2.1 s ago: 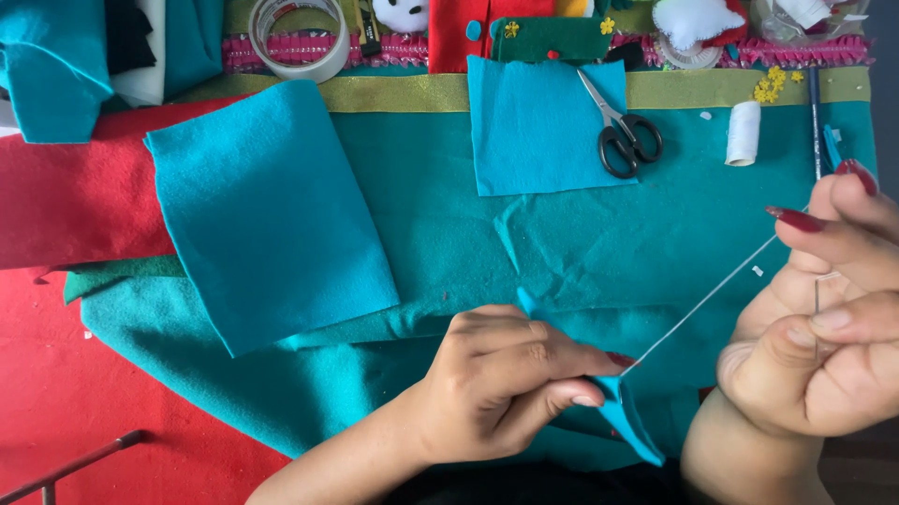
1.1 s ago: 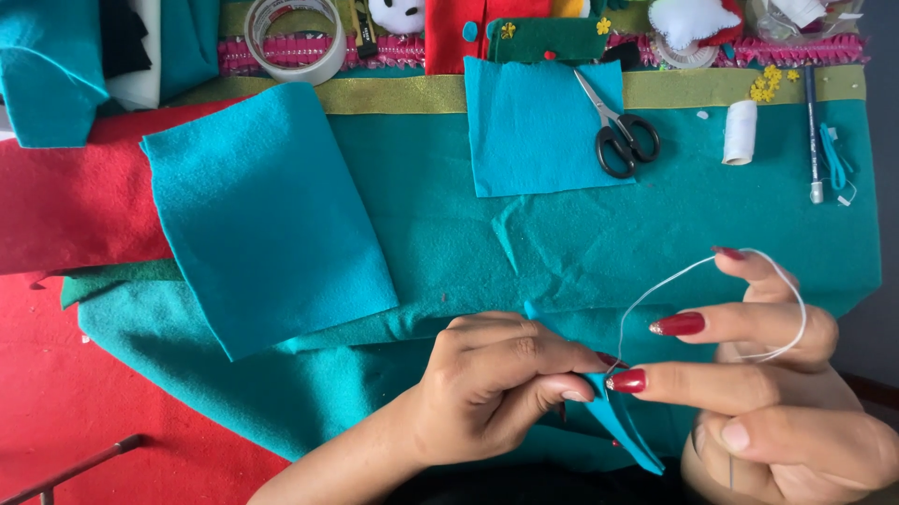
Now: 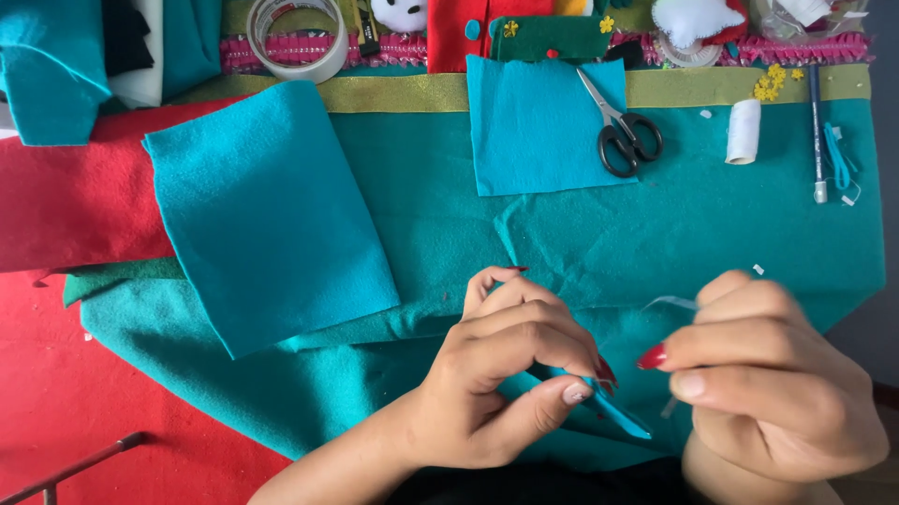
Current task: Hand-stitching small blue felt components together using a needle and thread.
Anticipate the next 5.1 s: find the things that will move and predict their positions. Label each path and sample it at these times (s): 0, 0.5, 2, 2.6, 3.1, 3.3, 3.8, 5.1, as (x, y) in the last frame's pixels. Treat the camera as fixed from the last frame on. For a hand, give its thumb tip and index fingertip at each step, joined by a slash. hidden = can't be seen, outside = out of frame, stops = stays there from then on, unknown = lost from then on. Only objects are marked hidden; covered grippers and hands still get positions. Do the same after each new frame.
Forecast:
small pinned blue felt pieces: (597, 397) (599, 396) (582, 406) (589, 402) (542, 366) (539, 360) (581, 342) (571, 323)
sewing needle with white thread: (673, 404) (617, 370) (598, 359) (587, 394) (587, 381) (587, 381) (573, 447) hidden
left hand: (584, 387)/(594, 386) (589, 390)/(589, 391) (586, 371)/(584, 370) (584, 373)/(588, 372) (580, 343)/(577, 344) (573, 344)/(574, 352) (568, 336)/(572, 341) (547, 327)/(557, 322)
right hand: (691, 389)/(688, 386) (646, 354)/(629, 342) (621, 346)/(600, 338) (622, 335)/(592, 337) (575, 367)/(568, 368) (594, 402)/(587, 395) (585, 454)/(591, 468) unknown

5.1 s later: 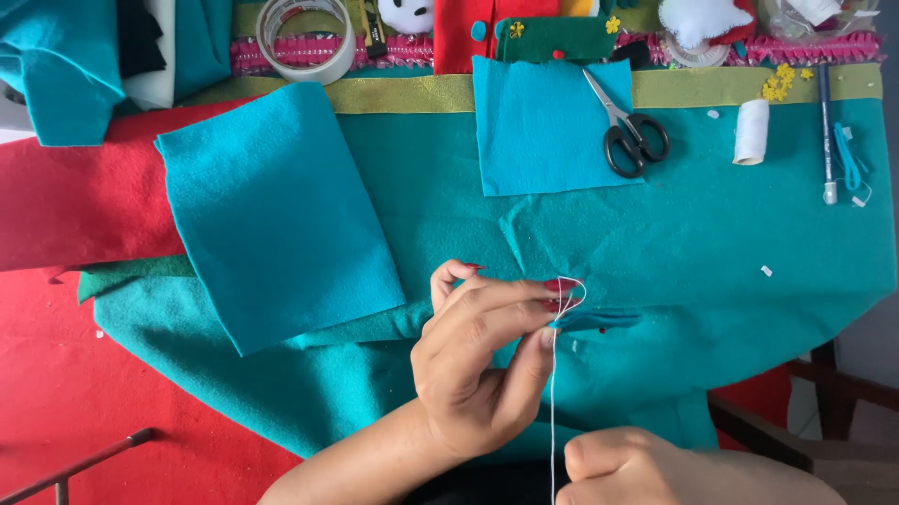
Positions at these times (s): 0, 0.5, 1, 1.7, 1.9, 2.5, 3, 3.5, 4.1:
small pinned blue felt pieces: (573, 321) (560, 313) (541, 311) (493, 295) (494, 294) (498, 299) (492, 290) (487, 287) (476, 288)
sewing needle with white thread: hidden hidden (579, 477) (593, 392) (593, 390) (603, 391) (646, 387) (640, 400) (640, 408)
left hand: (549, 325)/(558, 320) (529, 317)/(532, 310) (520, 336)/(563, 342) (547, 365)/(580, 383) (542, 362)/(577, 382) (543, 366)/(582, 390) (545, 368)/(567, 369) (542, 353)/(560, 365) (522, 352)/(559, 346)

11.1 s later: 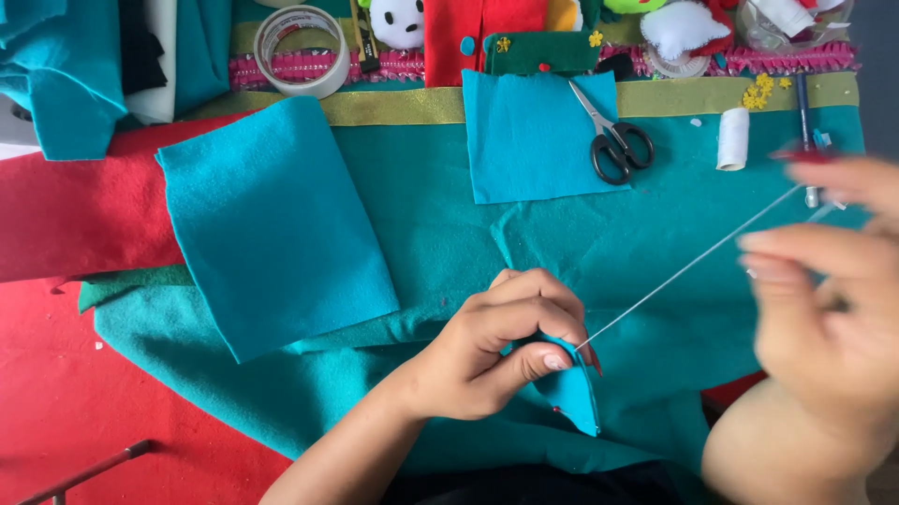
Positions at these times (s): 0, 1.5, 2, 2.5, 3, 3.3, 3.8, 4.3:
small pinned blue felt pieces: (567, 384) (571, 380) (573, 386) (576, 383) (577, 380) (580, 379) (587, 334) (580, 317)
sewing needle with white thread: (751, 264) (584, 343) (581, 345) (585, 342) (589, 342) (573, 367) (586, 375) (589, 473)
left hand: (562, 361)/(589, 358) (565, 357)/(573, 355) (567, 354)/(577, 350) (573, 357)/(583, 352) (577, 359)/(591, 354) (577, 359)/(590, 347) (583, 328)/(592, 315) (568, 311)/(574, 303)
right hand: (757, 240)/(756, 234) (625, 314)/(592, 328) (610, 322)/(589, 332) (587, 347)/(613, 343) (598, 303)/(590, 297) (600, 314)/(581, 313) (570, 374)/(573, 378) (594, 487)/(548, 445)

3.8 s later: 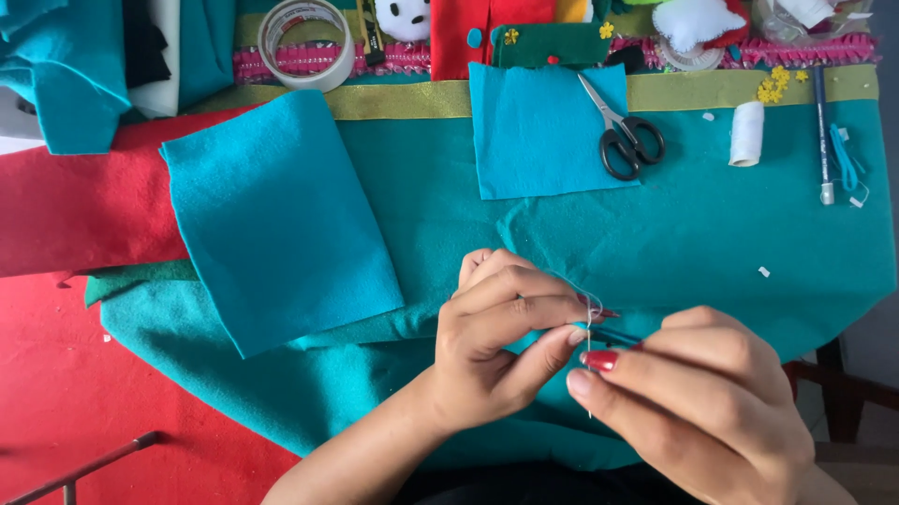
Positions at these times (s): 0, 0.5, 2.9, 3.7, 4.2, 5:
small pinned blue felt pieces: (590, 334) (583, 317) (571, 307) (538, 321) (539, 329) (551, 314)
sewing needle with white thread: (589, 376) (591, 475) (576, 488) (594, 376) (599, 378) (633, 386)
left hand: (586, 328)/(595, 315) (571, 311)/(577, 302) (549, 309)/(559, 298) (557, 335)/(599, 340) (566, 346)/(600, 345) (550, 320)/(590, 326)
right hand: (572, 374)/(576, 379) (596, 490)/(550, 446) (507, 431)/(484, 418) (606, 405)/(599, 406) (604, 399)/(601, 402) (620, 404)/(618, 406)

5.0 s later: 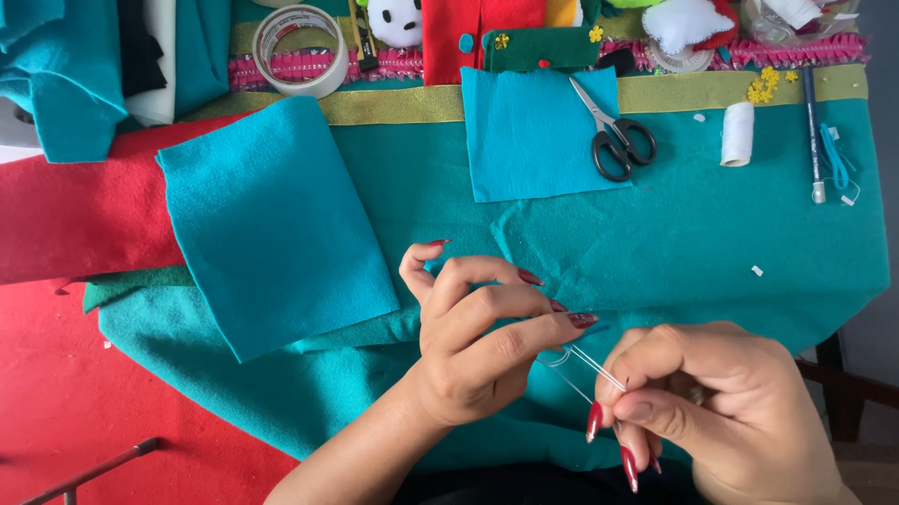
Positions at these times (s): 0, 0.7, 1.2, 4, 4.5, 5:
small pinned blue felt pieces: (541, 314) (558, 320) (549, 318) (546, 278) (552, 280) (586, 368)
sewing needle with white thread: (624, 386) (674, 439) (684, 410) hidden hidden (709, 442)
left hand: (540, 320)/(581, 326) (543, 298)/(577, 308) (550, 296)/(572, 300) (531, 276)/(550, 271) (535, 279)/(558, 277) (558, 369)/(585, 348)
right hand: (610, 403)/(609, 405) (657, 453)/(636, 450) (666, 431)/(655, 428) unknown

